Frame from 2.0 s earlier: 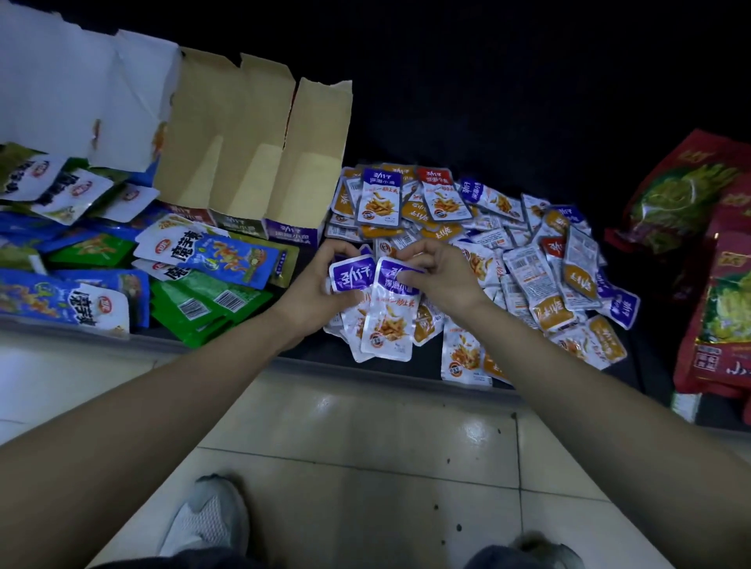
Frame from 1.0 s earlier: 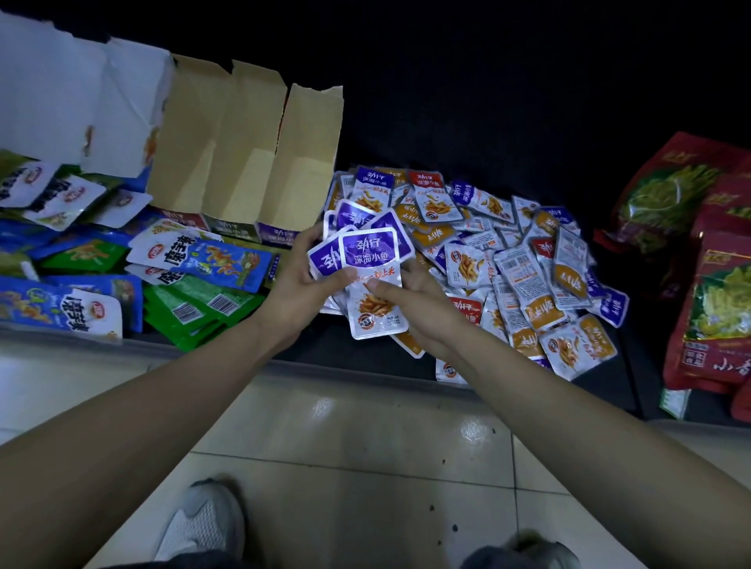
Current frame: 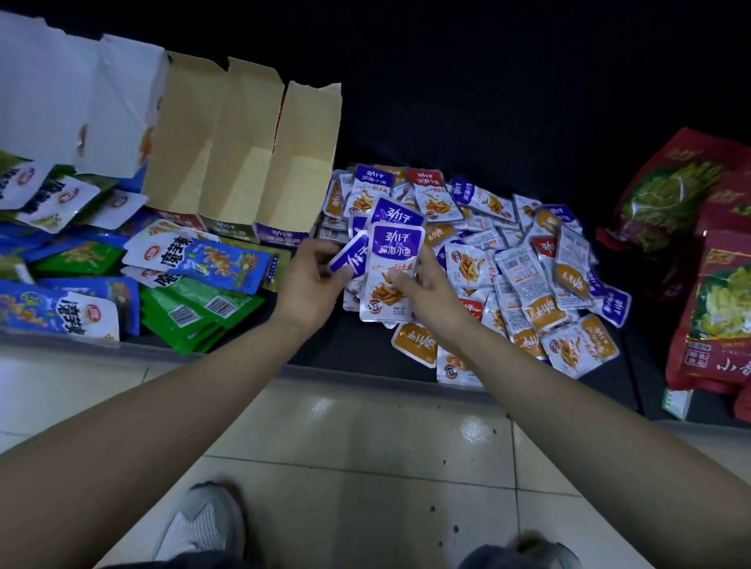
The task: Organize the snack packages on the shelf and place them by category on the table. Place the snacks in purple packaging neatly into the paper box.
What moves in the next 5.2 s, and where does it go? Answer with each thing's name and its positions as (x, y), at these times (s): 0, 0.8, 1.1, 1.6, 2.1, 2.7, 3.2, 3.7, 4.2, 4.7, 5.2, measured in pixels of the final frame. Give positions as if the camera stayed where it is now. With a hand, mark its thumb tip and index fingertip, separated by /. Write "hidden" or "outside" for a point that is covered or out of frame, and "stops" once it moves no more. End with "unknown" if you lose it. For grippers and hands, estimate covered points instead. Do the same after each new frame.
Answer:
stack of purple snack packets: (385, 267) (369, 254) (374, 248) (378, 261) (375, 268) (313, 130) (324, 147) (320, 186) (320, 198) (306, 240) (304, 254)
purple paper display box: (298, 176) (298, 176) (298, 176) (298, 176) (298, 176) (298, 176) (296, 181) (300, 255) (317, 293) (315, 311) (308, 317)
left hand: (350, 266)/(338, 252) (388, 277)/(353, 213) (367, 239)/(358, 218) (371, 243)/(361, 223) (368, 260)/(360, 236) (255, 223)/(264, 202) (286, 229)/(289, 224) (289, 232)/(274, 206) (300, 256)/(286, 218) (277, 235)/(272, 221) (275, 238)/(274, 207)
right hand: (389, 269)/(395, 241) (374, 283)/(381, 243) (374, 270)/(382, 238) (372, 274)/(387, 237) (370, 268)/(376, 243) (315, 135)/(325, 123) (325, 153)/(343, 143) (317, 191)/(329, 172) (317, 196)/(332, 180) (304, 231)/(324, 216) (314, 223)/(326, 232)

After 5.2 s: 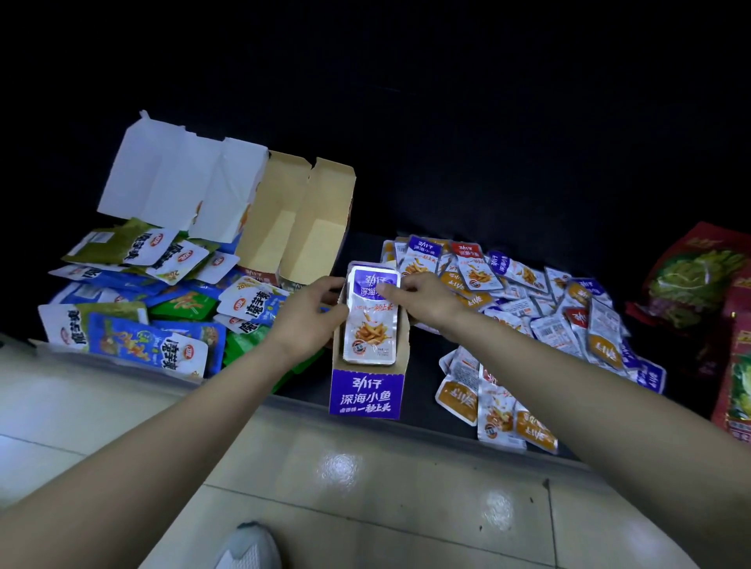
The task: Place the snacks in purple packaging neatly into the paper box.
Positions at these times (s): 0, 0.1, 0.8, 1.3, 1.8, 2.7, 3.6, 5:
stack of purple snack packets: (372, 314) (370, 315) (363, 323) (374, 258) (356, 270) (364, 232) (364, 246) (364, 246)
purple paper display box: (368, 368) (364, 370) (360, 377) (367, 307) (348, 318) (351, 276) (350, 297) (350, 297)
left hand: (347, 299)/(345, 273) (348, 300)/(348, 271) (344, 301)/(340, 285) (354, 234)/(355, 223) (335, 242)/(330, 238) (337, 236)/(337, 232) (391, 252)/(404, 251) (494, 338)/(492, 300)
right hand: (377, 287)/(384, 295) (375, 284)/(387, 278) (370, 293)/(374, 296) (393, 259)/(397, 241) (378, 258)/(378, 244) (380, 237)/(380, 231) (438, 252)/(430, 253) (504, 316)/(491, 310)

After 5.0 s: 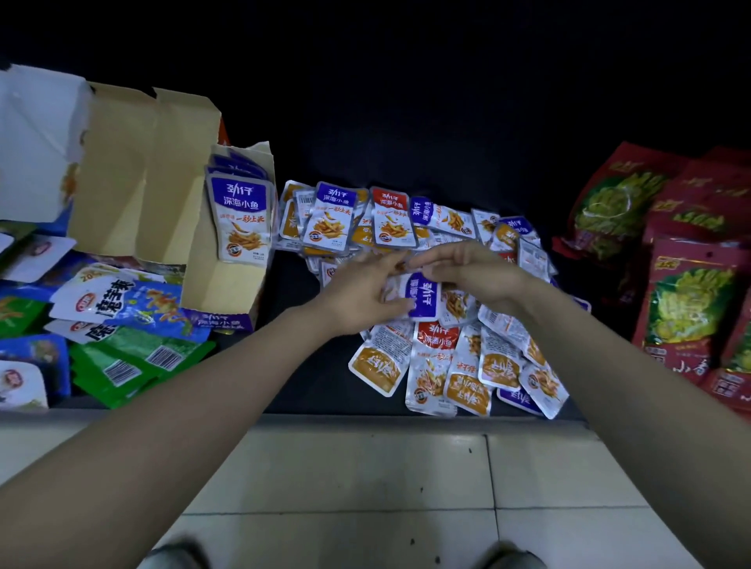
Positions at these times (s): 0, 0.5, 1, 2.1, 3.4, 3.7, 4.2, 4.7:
stack of purple snack packets: (408, 296) (358, 301) (347, 294) (336, 331) (377, 291) (417, 285) (444, 290) (439, 296)
purple snack packet: hidden (408, 300) (413, 254) (341, 337) (383, 294) hidden hidden hidden
purple snack packet: (444, 217) (444, 217) (444, 217) (444, 217) (425, 268) (422, 288) (445, 293) (442, 298)
purple snack packet: hidden hidden hidden hidden hidden hidden (547, 290) (528, 290)
orange snack packet: (533, 263) (533, 263) (533, 263) (533, 263) (533, 263) (533, 263) (524, 272) (553, 274)
left hand: (413, 302)/(410, 257) (345, 285)/(356, 293) (332, 281)/(348, 277) (329, 313)/(334, 312) (365, 282)/(366, 276) (418, 272)/(405, 261) (441, 278)/(432, 261) (439, 284)/(429, 271)
right hand: (424, 273)/(410, 269) (399, 307)/(420, 287) (417, 257)/(413, 255) (375, 253)/(371, 220) (423, 276)/(423, 274) (420, 293)/(419, 263) (490, 290)/(494, 264) (502, 303)/(529, 266)

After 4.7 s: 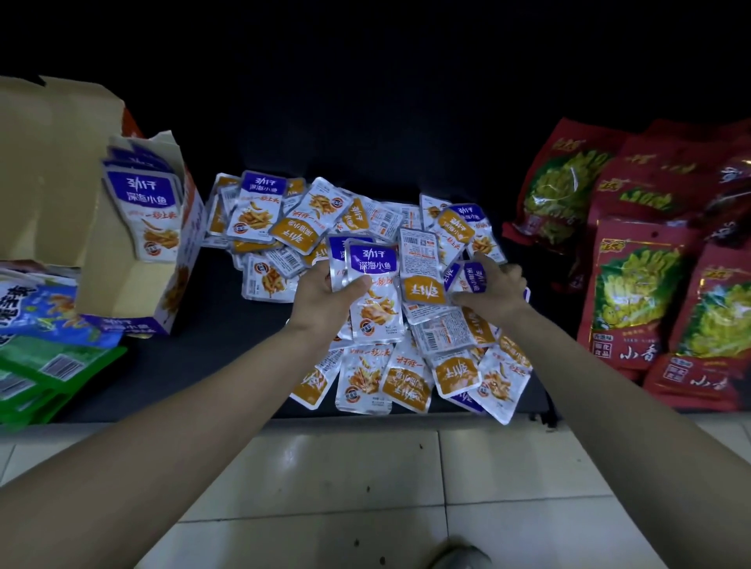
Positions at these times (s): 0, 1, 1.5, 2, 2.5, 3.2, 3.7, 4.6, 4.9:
stack of purple snack packets: (370, 289) (363, 294) (370, 311) (377, 312) (374, 313) (340, 301) (209, 236) (271, 252) (262, 281)
purple snack packet: (472, 279) (467, 273) (409, 316) (380, 314) (378, 315) hidden hidden hidden hidden
purple snack packet: hidden hidden hidden (468, 289) (497, 241) (352, 301) (217, 229) hidden hidden
left hand: (367, 276)/(360, 263) (361, 281)/(354, 266) (383, 294)/(379, 275) (385, 292)/(363, 275) (376, 303)/(363, 278) (341, 304)/(324, 263) (176, 240)/(177, 223) (250, 278)/(243, 232) (250, 298)/(224, 229)
right hand: (447, 294)/(476, 254) (485, 241)/(496, 229) (406, 259)/(409, 248) (468, 290)/(511, 278) (507, 233)/(514, 229) (359, 276)/(370, 239) (211, 232)/(210, 219) (259, 280)/(284, 230) (248, 304)/(271, 253)

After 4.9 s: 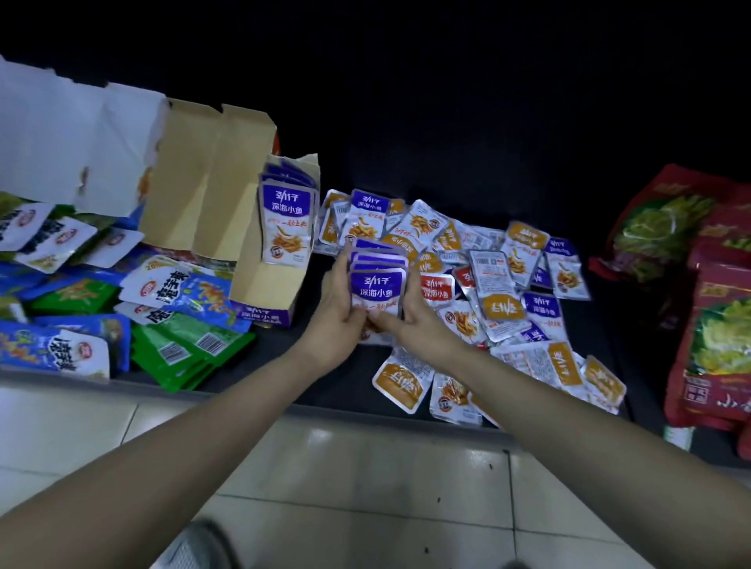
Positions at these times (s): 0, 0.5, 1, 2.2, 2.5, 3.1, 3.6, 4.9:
stack of purple snack packets: (378, 289) (381, 278) (279, 217) (289, 239) (288, 244) stops
left hand: (368, 303)/(355, 241) (360, 283)/(351, 241) (256, 218)/(269, 202) (266, 236)/(251, 195) (265, 239)/(244, 187) (428, 305)/(435, 271) (463, 317)/(479, 301) (476, 289)/(468, 272)
right hand: (367, 308)/(387, 265) (373, 295)/(388, 258) (277, 217)/(285, 203) (293, 230)/(324, 192) (292, 232)/(327, 188) (469, 324)/(470, 278) (526, 317)/(529, 288) (492, 288)/(491, 245)

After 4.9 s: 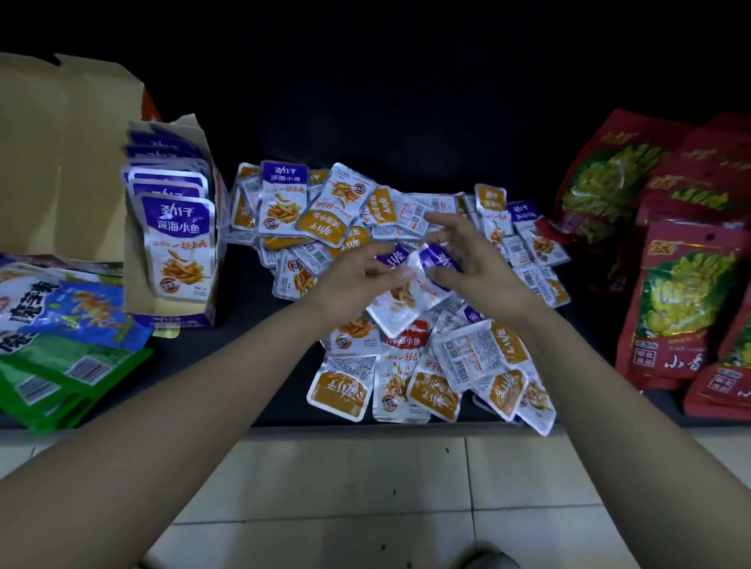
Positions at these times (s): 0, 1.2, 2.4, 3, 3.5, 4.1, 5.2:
stack of purple snack packets: (397, 293) (346, 275) (358, 295) (363, 291) (353, 289) (345, 295) (384, 289)
purple snack packet: (427, 277) (382, 288) (385, 294) (363, 291) (353, 289) (345, 295) (384, 289)
red snack packet: hidden hidden hidden hidden (424, 293) (386, 277) hidden
left hand: (409, 271)/(403, 250) (334, 266)/(354, 268) (376, 276)/(375, 289) (361, 292)/(372, 241) (352, 286)/(369, 262) (346, 266)/(352, 270) (388, 280)/(397, 261)
right hand: (429, 267)/(425, 217) (411, 261)/(417, 242) (382, 251)/(381, 267) (386, 276)/(384, 263) (419, 306)/(441, 286) (427, 301)/(410, 288) (467, 328)/(471, 298)

